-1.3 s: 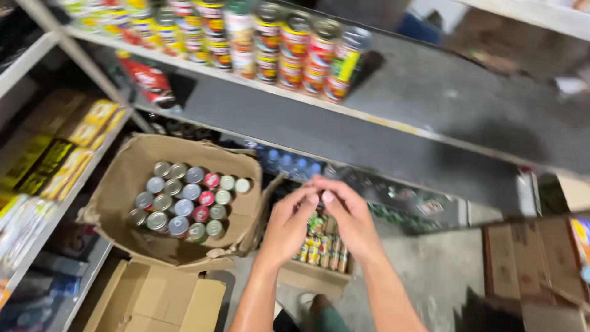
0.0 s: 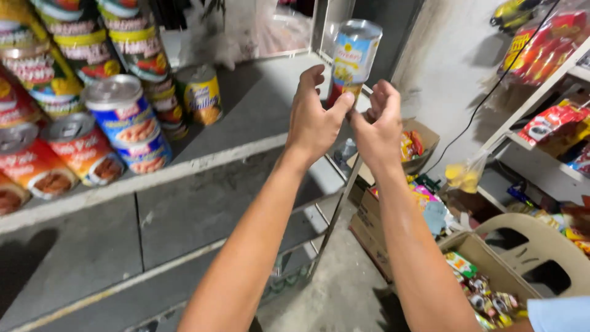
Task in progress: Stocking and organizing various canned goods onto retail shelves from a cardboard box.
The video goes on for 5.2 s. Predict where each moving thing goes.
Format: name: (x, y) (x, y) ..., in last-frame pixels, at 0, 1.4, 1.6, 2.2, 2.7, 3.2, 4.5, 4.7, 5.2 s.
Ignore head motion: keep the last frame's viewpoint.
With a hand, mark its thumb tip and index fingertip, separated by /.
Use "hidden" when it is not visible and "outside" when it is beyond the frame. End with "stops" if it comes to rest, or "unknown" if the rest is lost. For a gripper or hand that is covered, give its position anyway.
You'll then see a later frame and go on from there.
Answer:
light blue and white Doreen can: (354, 53) (213, 112) (205, 116) (181, 154) (181, 154) (181, 154) (189, 77) (216, 95) (221, 113)
red Lucky 7 can with blue rim: (344, 94) (278, 94) (265, 99) (118, 212) (136, 78) (99, 46) (100, 57) stops
green and yellow Argentina can: (202, 94) (202, 94) (202, 94) (202, 94) hidden hidden hidden hidden (226, 65)
left hand: (347, 94)/(318, 67) (241, 128)/(189, 119) (231, 135)/(182, 124) (133, 253)/(79, 196) (143, 96)/(75, 56) (74, 62)/(17, 20) (228, 90)/(195, 59) (236, 102)/(200, 65) (241, 116)/(163, 67)
right hand: (351, 108)/(381, 82) (274, 102)/(299, 55) (263, 105)/(283, 60) (154, 195)/(134, 161) (154, 124)/(127, 38) (113, 76)/(99, 23) (199, 74)/(186, 55) (204, 76)/(188, 56) (256, 33)/(255, 11)

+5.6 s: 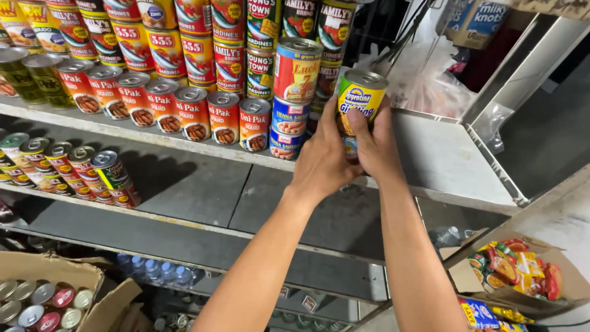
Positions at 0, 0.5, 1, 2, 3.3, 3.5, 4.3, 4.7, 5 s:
light blue and white Doreen can: (349, 148) (345, 141) (310, 152) (160, 198) hidden hidden hidden hidden hidden
green and yellow Argentina can: (360, 101) (383, 108) (376, 131) (16, 252) outside outside (71, 321) outside outside
left hand: (363, 164)/(329, 95) (359, 163)/(322, 130) (319, 190)/(306, 145) outside outside outside outside outside outside
right hand: (357, 106)/(372, 81) (375, 124)/(391, 101) (380, 155)/(393, 132) (81, 231)/(85, 232) outside outside outside/(71, 317) outside/(81, 325) outside/(81, 330)

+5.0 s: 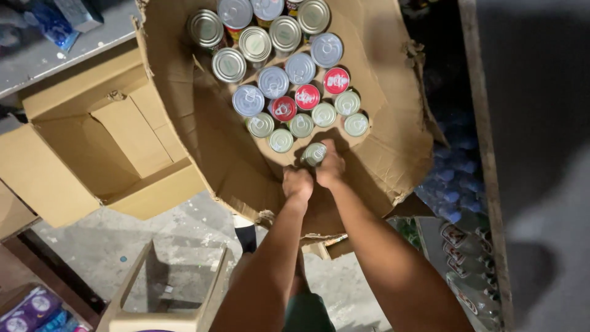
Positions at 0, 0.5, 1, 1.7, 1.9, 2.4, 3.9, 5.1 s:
green and yellow Argentina can: (314, 154) (305, 160) (343, 134) (341, 130) (342, 130) (352, 122) (356, 120) (366, 129)
small can with pale gold pull-tab lid: (356, 124) (356, 124) (356, 124) (364, 119) (373, 128) (361, 151) (331, 131) (341, 138)
left hand: (301, 170)/(292, 167) (302, 173)/(293, 158) (338, 140)/(329, 128) (338, 134)/(330, 119) (340, 135)/(331, 121) (349, 129)/(342, 114) (331, 132)/(320, 119) outside/(289, 291)
right hand: (318, 162)/(322, 144) (313, 158)/(311, 145) (358, 131)/(352, 132) (360, 122)/(370, 110) (367, 128)/(381, 120) (356, 152)/(375, 141) (355, 124)/(365, 120) outside

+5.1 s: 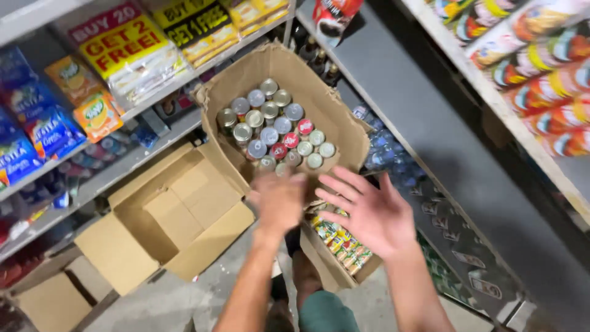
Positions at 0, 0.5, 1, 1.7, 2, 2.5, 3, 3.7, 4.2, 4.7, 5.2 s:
red Lucky 7 can with blue rim: hidden hidden hidden hidden hidden hidden hidden outside (539, 303) (321, 263) (302, 189)
left hand: (299, 186)/(287, 168) (463, 304)/(504, 253) (444, 232)/(418, 243) outside outside unknown
right hand: (393, 172)/(335, 172) (540, 287)/(432, 252) outside outside outside unknown

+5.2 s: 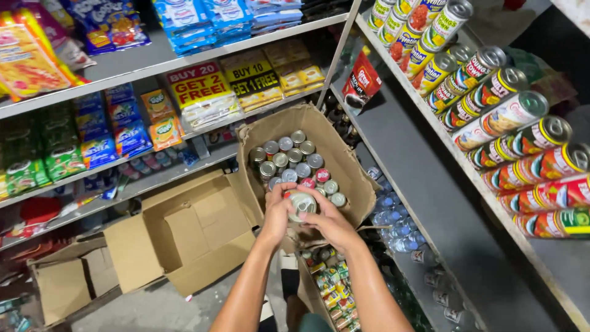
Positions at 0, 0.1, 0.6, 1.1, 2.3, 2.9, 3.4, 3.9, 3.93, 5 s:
red Lucky 7 can with blue rim: (301, 205) (309, 191) (311, 210) (305, 213) (311, 220) stops
left hand: (290, 208)/(292, 187) (300, 188)/(302, 177) (310, 209)/(311, 203) (304, 209)/(297, 204) (315, 200)/(311, 199) (381, 294)/(384, 252) (327, 268)/(341, 260) outside outside outside
right hand: (302, 218)/(297, 188) (309, 200)/(307, 179) (313, 213)/(312, 205) (310, 222)/(307, 219) (321, 203)/(308, 202) (360, 238)/(320, 218) outside/(367, 292) outside/(445, 318) outside/(450, 318) unknown

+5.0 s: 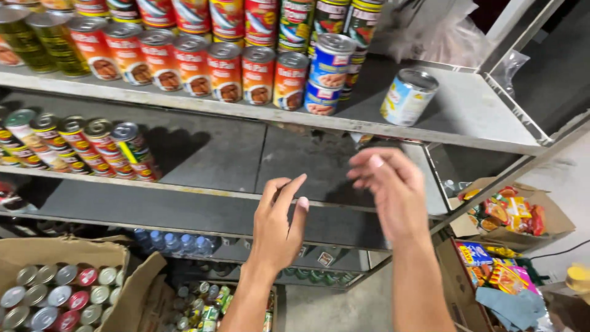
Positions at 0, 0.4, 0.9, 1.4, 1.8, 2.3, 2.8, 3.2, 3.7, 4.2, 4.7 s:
light blue and white Doreen can: (408, 97) (408, 97) (419, 92) (339, 171) (186, 239) (15, 328) outside outside outside (31, 326) (68, 325)
left hand: (304, 199)/(303, 177) (374, 180)/(373, 163) (378, 163)/(375, 148) (339, 177)/(314, 144) (193, 253)/(154, 217) outside outside outside outside outside/(17, 323) (39, 329)/(50, 324)
right hand: (374, 160)/(359, 158) (406, 99)/(461, 75) (405, 104)/(462, 60) (370, 167)/(331, 133) (215, 207)/(168, 212) (18, 278)/(5, 300) outside outside outside (15, 323)/(24, 317) (68, 318)/(76, 316)

